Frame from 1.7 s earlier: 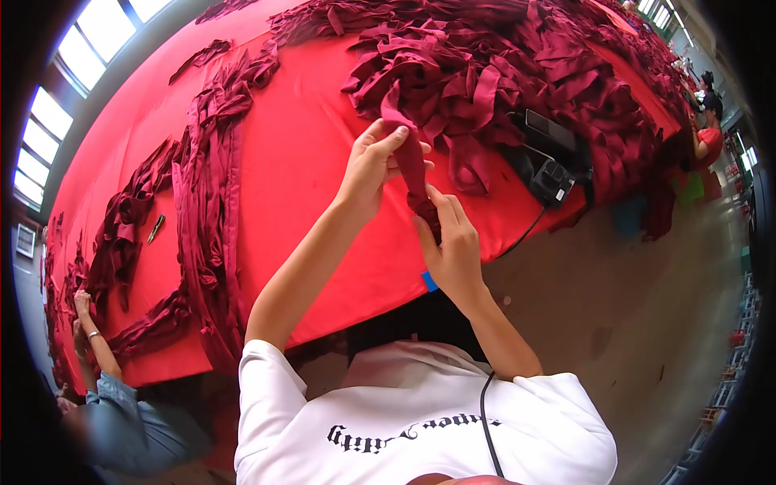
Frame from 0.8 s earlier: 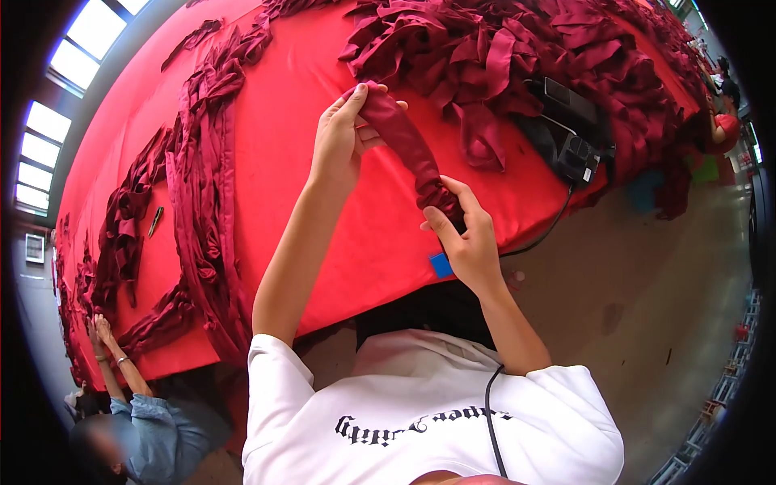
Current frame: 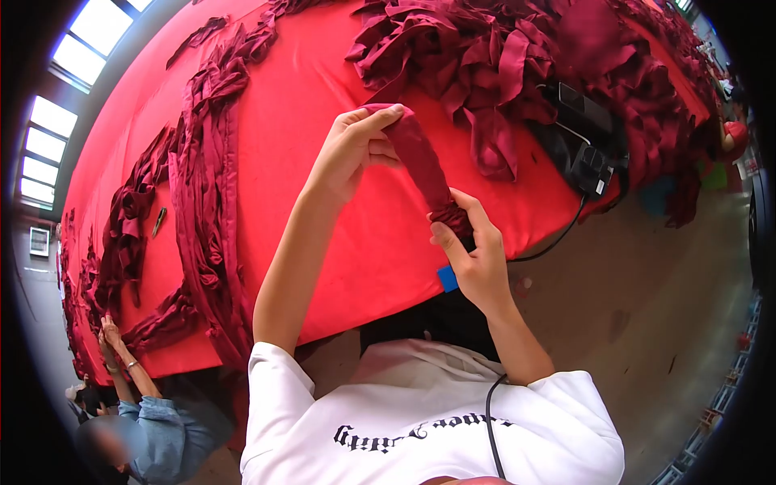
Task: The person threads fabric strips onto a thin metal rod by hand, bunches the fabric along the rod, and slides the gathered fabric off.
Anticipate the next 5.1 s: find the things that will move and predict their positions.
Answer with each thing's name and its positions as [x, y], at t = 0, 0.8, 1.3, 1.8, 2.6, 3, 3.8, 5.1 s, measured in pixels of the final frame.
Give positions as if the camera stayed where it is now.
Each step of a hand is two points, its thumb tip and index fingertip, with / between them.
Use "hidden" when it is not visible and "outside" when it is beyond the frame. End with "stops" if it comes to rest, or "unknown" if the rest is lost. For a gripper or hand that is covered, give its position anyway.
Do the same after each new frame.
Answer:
maroon fabric strip: [430, 176] [433, 209] [434, 200] [438, 204] [435, 201] [436, 198] [424, 177] [411, 160]
left hand: [393, 103]/[404, 114] [435, 225]/[416, 254] [417, 147]/[425, 162] [435, 149]/[438, 163] [428, 130]/[453, 140] [433, 132]/[451, 139] [395, 115]/[413, 120] [385, 118]/[400, 118]
right hand: [436, 227]/[443, 195] [447, 231]/[452, 217] [427, 180]/[426, 187] [428, 178]/[439, 202] [436, 174]/[437, 183] [433, 173]/[439, 186] [423, 164]/[430, 172] [418, 165]/[433, 173]

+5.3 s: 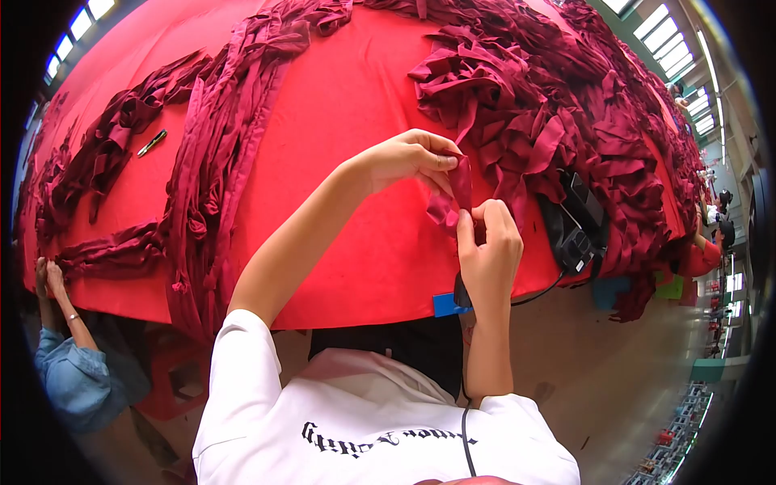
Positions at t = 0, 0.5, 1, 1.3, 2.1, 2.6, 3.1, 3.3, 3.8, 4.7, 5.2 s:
left hand: [457, 161]/[462, 165] [465, 165]/[471, 171] [451, 147]/[462, 150] [461, 164]/[469, 167] [453, 147]/[463, 148] [460, 164]/[468, 165] [463, 153]/[472, 153] [453, 150]/[461, 149] [457, 161]/[467, 160] [466, 169]/[472, 171] [471, 160]/[477, 171]
right hand: [469, 212]/[480, 223] [468, 216]/[478, 223] [468, 207]/[477, 199] [468, 230]/[477, 225] [471, 182]/[470, 200] [470, 211]/[473, 219] [475, 193]/[471, 198] [471, 191]/[472, 198] [473, 215]/[480, 223] [471, 205]/[475, 213] [474, 211]/[473, 215]

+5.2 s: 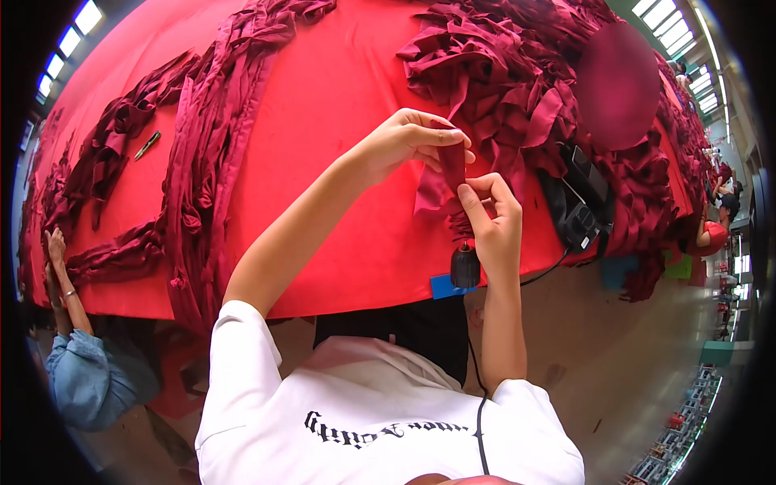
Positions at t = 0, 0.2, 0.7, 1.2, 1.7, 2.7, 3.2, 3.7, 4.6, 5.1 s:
maroon fabric strip: [455, 192] [458, 194] [461, 201] [463, 197] [462, 199] [459, 196] [457, 186] [460, 185] [462, 197] [443, 8]
left hand: [459, 133]/[467, 145] [467, 139]/[471, 150] [481, 162]/[479, 173] [460, 131]/[459, 145] [463, 133]/[469, 143] [463, 129]/[470, 144] [441, 118]/[442, 134] [433, 124]/[437, 140] [458, 127]/[441, 155] [410, 43]/[383, 13]
right hand: [466, 186]/[465, 191] [465, 193]/[465, 196] [464, 203]/[469, 212] [473, 170]/[474, 184] [469, 157]/[475, 183] [466, 156]/[481, 187] [445, 133]/[477, 159] [449, 135]/[474, 162] [463, 154]/[479, 185] outside

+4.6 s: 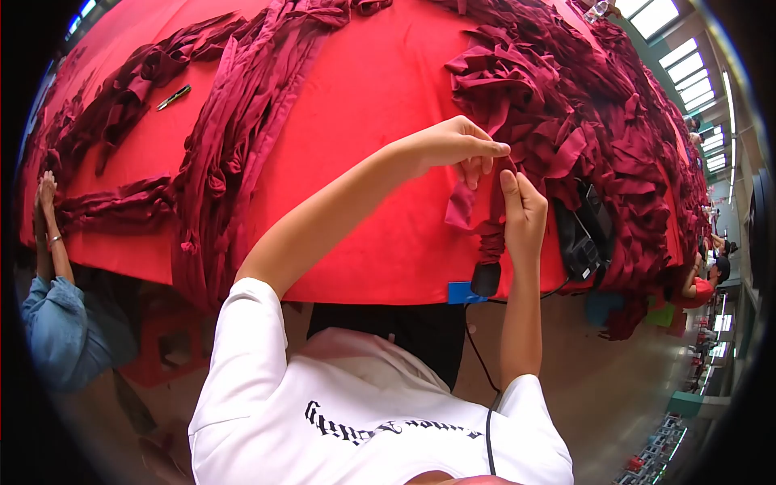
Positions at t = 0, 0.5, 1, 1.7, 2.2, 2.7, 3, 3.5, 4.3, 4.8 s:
maroon fabric strip: [497, 212] [533, 45] [526, 70] [541, 210] [503, 49] [610, 32] [590, 72] [583, 33] [470, 77] [478, 63]
left hand: [507, 149]/[486, 171] [501, 68]/[471, 29] [527, 92]/[512, 123] [500, 245]/[491, 234] [477, 33]/[481, 73] [442, 22]/[389, 80] [428, 27]/[421, 53] outside/[141, 43] outside [487, 75]/[473, 8]
right hand: [506, 174]/[512, 204] [549, 13]/[548, 41] [573, 18]/[559, 20] [660, 146]/[654, 133] [526, 104]/[489, 95] [652, 90]/[639, 96] [671, 102]/[669, 118] [669, 147]/[670, 141] [618, 101]/[617, 118] [485, 95]/[476, 79]

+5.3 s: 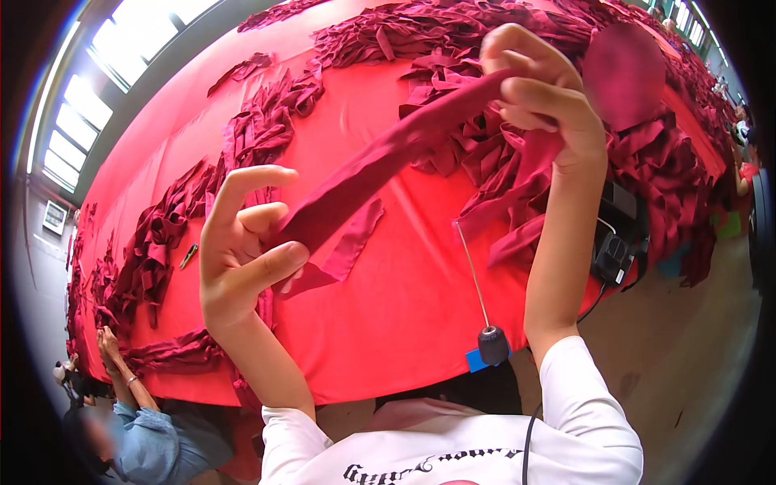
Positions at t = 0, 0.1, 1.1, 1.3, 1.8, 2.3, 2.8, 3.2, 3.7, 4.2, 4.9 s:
maroon fabric strip: [382, 161] [388, 162] [402, 138] [404, 144] [421, 218] [351, 216] [356, 184] [375, 208] [406, 224] [420, 234] [413, 231]
left hand: [301, 251]/[281, 171] [295, 251]/[275, 172] [165, 305]/[138, 205] [157, 302]/[128, 216] [298, 204]/[300, 170] [337, 207]/[335, 172] [316, 189]/[325, 177] [346, 214]/[365, 227] [346, 188]/[359, 201] [310, 155]/[343, 183] [288, 162]/[316, 186]
right hand: [506, 90]/[485, 53] [544, 77]/[518, 40] [592, 51]/[589, 30] [598, 52]/[609, 38] [445, 118]/[434, 106] [353, 221]/[354, 210] [359, 179]/[355, 179] [370, 198]/[379, 193] [357, 166]/[368, 162] [331, 198]/[341, 201] [335, 199]/[347, 201]

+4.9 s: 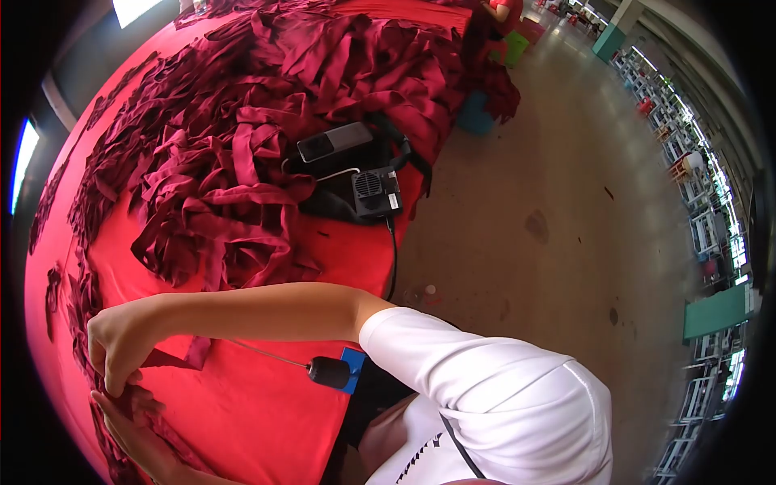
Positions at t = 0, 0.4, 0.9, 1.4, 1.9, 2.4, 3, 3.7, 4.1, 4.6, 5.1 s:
left hand: [94, 388]/[120, 384] [107, 403]/[115, 381] [123, 399]/[117, 379] [120, 408]/[108, 387] [112, 398]/[107, 380] [108, 412]/[99, 390] [122, 404]/[108, 379] [107, 396]/[111, 378] [107, 392]/[111, 378] [107, 388]/[120, 393] [106, 395]/[121, 404]
right hand: [122, 393]/[131, 384] [124, 392]/[132, 385] [146, 402]/[149, 384] [140, 409]/[146, 401] [131, 404]/[134, 390] [130, 414]/[132, 396] [130, 407]/[133, 391] [120, 406]/[124, 387] [122, 393]/[130, 380] [128, 390]/[132, 376] [125, 396]/[130, 379]

